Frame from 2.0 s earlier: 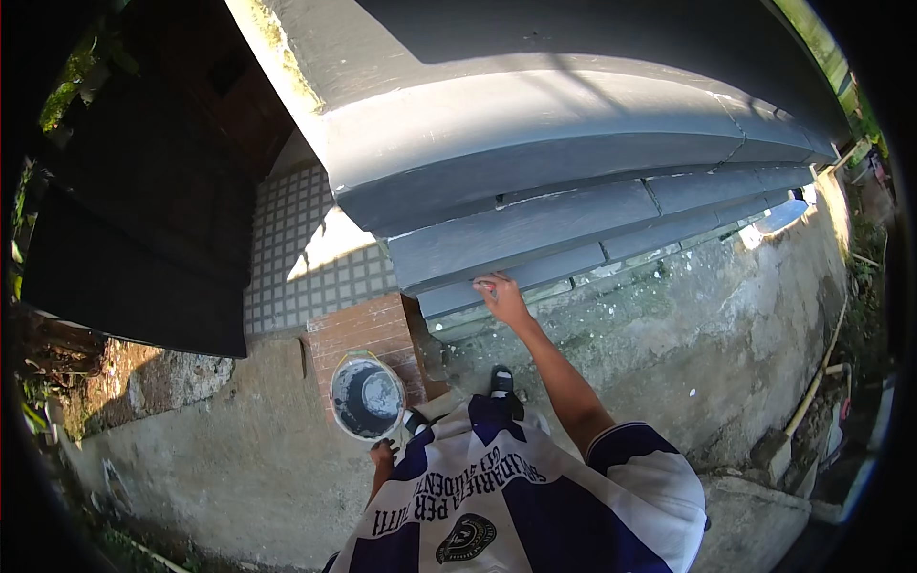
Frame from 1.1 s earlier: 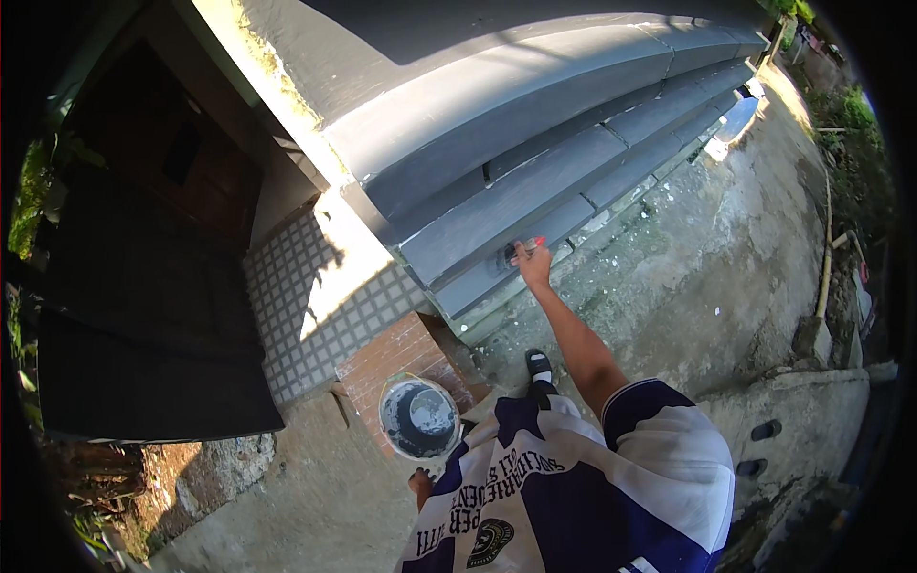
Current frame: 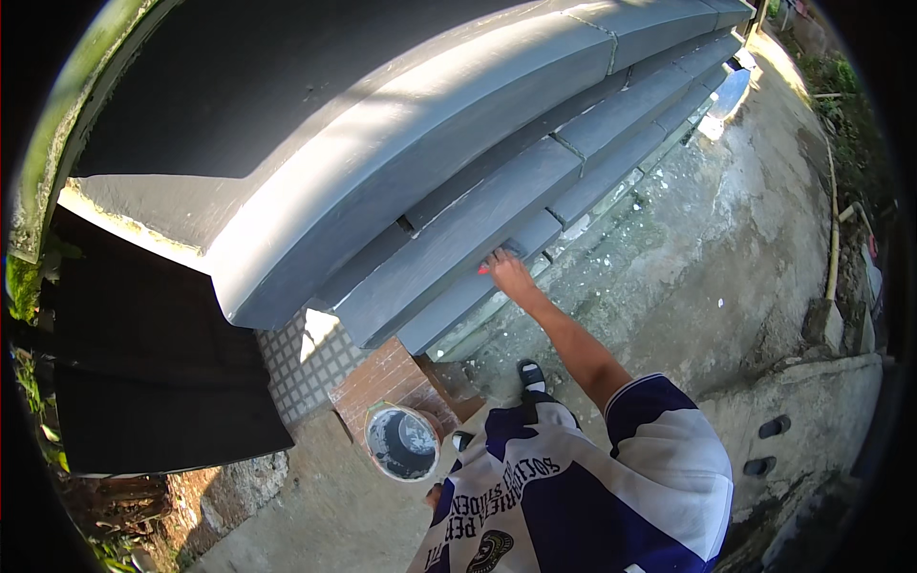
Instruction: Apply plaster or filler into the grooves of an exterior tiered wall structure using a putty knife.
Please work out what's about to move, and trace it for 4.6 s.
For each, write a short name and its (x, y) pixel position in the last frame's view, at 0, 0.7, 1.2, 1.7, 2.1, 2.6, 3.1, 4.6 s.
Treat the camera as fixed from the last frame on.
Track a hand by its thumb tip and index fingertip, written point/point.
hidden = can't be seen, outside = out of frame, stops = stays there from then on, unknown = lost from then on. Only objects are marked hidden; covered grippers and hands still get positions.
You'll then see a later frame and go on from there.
paintbrush with red-tipped handle: (499, 259) (541, 230) (530, 235) (499, 265) (553, 221) (531, 227) (492, 267) (451, 313)
right hand: (494, 265)/(495, 260) (531, 239)/(526, 231) (532, 247)/(528, 240) (507, 283)/(504, 277) (546, 224)/(546, 218) (527, 219)/(534, 226) (489, 280)/(488, 273) (446, 319)/(450, 313)

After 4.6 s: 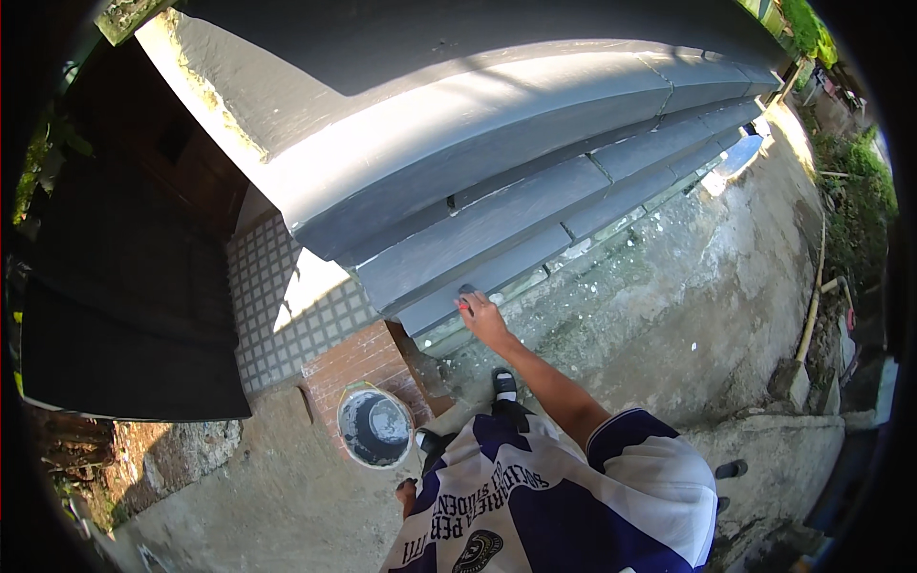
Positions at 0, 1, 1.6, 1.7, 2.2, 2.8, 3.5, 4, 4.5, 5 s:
paintbrush with red-tipped handle: (466, 299) (528, 257) (438, 355) (429, 375) (376, 433) (386, 438) (383, 433) (382, 434) (383, 421) (450, 393)
left hand: (410, 480)/(413, 480) (403, 454)/(406, 453) (403, 475)/(402, 475) (395, 472)/(394, 472) (384, 473)/(387, 467) (394, 481)/(398, 479) (405, 490)/(408, 488) (413, 492)/(416, 489) (395, 490)/(397, 485) (397, 481)/(401, 478)
right hand: (460, 304)/(465, 299) (512, 262)/(519, 258) (436, 350)/(438, 353) (430, 365)/(435, 368) (378, 432)/(380, 426) (383, 442)/(388, 438) (385, 442)/(385, 435) (384, 439)/(384, 434) (391, 412)/(391, 416) (482, 404)/(471, 408)

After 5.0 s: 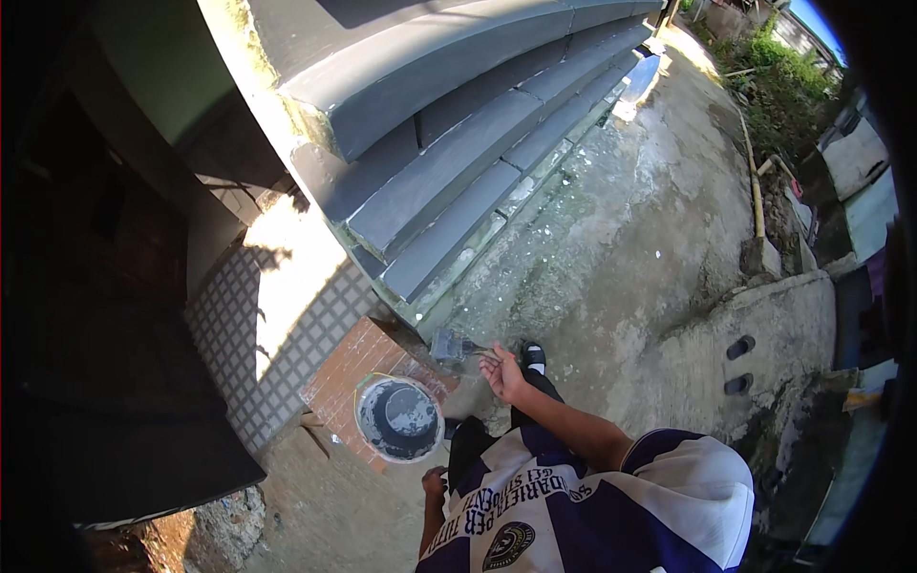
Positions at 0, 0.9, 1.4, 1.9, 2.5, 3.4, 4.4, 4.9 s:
paintbrush with red-tipped handle: (461, 347) (625, 257) (628, 198) (605, 139) (576, 110) (577, 106) (568, 118) (557, 137)
left hand: (441, 470)/(443, 466) (513, 336)/(516, 334) (513, 296)/(515, 297) (517, 287)/(515, 290) (571, 308)/(560, 309) (558, 312)/(550, 313) (548, 302)/(539, 300) (547, 301)/(541, 302)
right hand: (497, 344)/(488, 353) (644, 268)/(641, 271) (642, 206)/(641, 208) (621, 140)/(616, 143) (576, 111)/(575, 110) (578, 107)/(577, 106) (572, 122)/(568, 118) (561, 145)/(558, 140)

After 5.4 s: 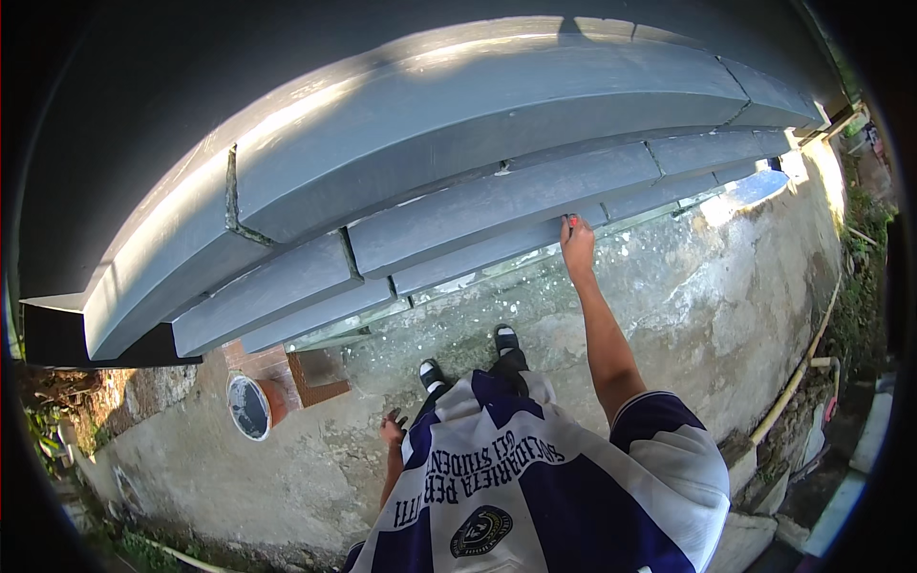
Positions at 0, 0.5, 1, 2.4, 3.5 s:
paintbrush with red-tipped handle: (569, 222) (404, 277) (466, 254) (426, 279) (516, 282)
left hand: (390, 411)/(393, 406) (381, 419)/(386, 413) (379, 427)/(384, 421) (371, 424)/(375, 420) (375, 417)/(381, 411)
right hand: (558, 223)/(564, 227) (401, 279)/(407, 279) (458, 261)/(457, 252) (432, 292)/(432, 286) (517, 279)/(525, 286)

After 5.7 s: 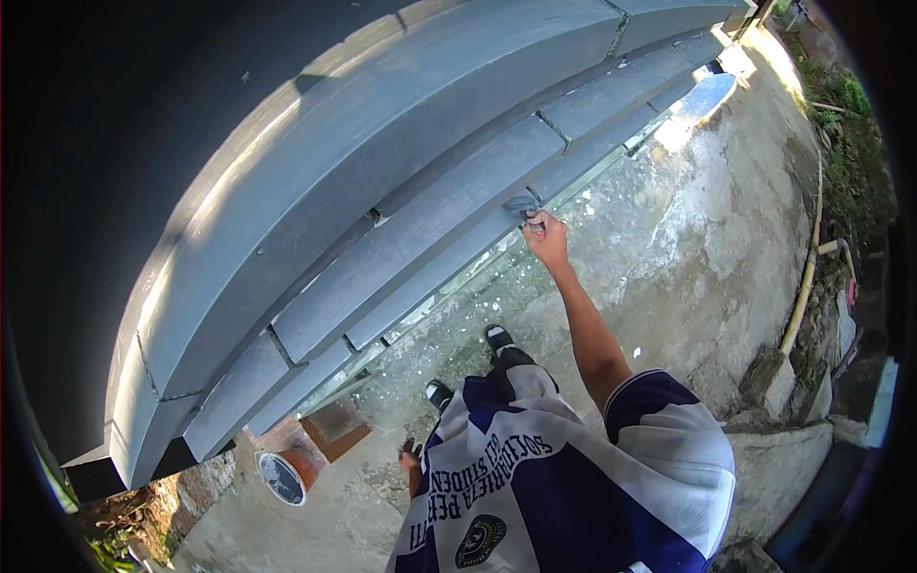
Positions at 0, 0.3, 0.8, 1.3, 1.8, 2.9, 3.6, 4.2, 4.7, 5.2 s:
paintbrush with red-tipped handle: (529, 215) (552, 205) (529, 222) (509, 218) (500, 211) (441, 274) (361, 338) (415, 294) (360, 342) (363, 339)
left hand: (405, 441)/(406, 435) (402, 437)/(402, 433) (393, 425)/(395, 422) (398, 434)/(398, 430) (397, 440)/(396, 434) (398, 439)/(400, 438) (402, 450)/(404, 450) (395, 459)/(395, 458) (378, 448)/(378, 447) (392, 452)/(393, 452)
right hand: (531, 225)/(536, 223) (548, 213)/(557, 216) (527, 232)/(536, 232) (504, 235)/(504, 225) (492, 229)/(492, 218) (448, 287)/(450, 280) (374, 345)/(368, 330) (412, 308)/(412, 300) (370, 349)/(368, 342) (368, 351)/(370, 343)

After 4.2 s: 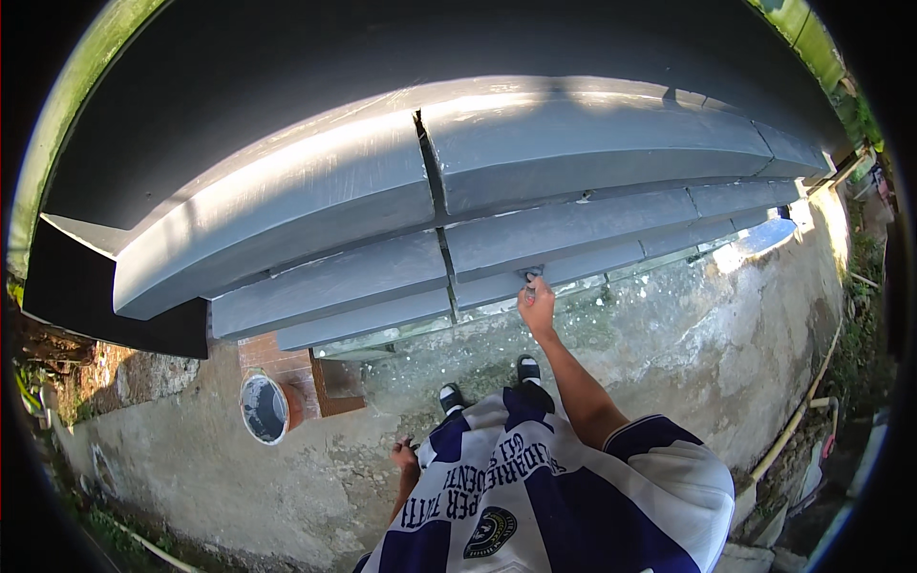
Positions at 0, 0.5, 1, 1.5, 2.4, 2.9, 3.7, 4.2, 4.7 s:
paintbrush with red-tipped handle: (532, 281) (467, 300) (472, 298) (529, 275) (577, 260) (605, 262) (628, 250) (588, 266) (650, 255)
left hand: (406, 437)/(406, 436) (394, 420)/(395, 418) (406, 429)/(407, 430) (406, 429)/(404, 427) (414, 422)/(417, 420) (418, 411)/(421, 409) (420, 414)/(425, 413) (415, 430)/(418, 428) (415, 410)/(418, 408)
right hand: (523, 292)/(527, 285) (473, 310)/(475, 302) (470, 311)/(477, 304) (506, 281)/(519, 279) (568, 263)/(572, 262) (609, 253)/(606, 260) (620, 245)/(620, 246) (584, 273)/(589, 271) (638, 257)/(645, 256)

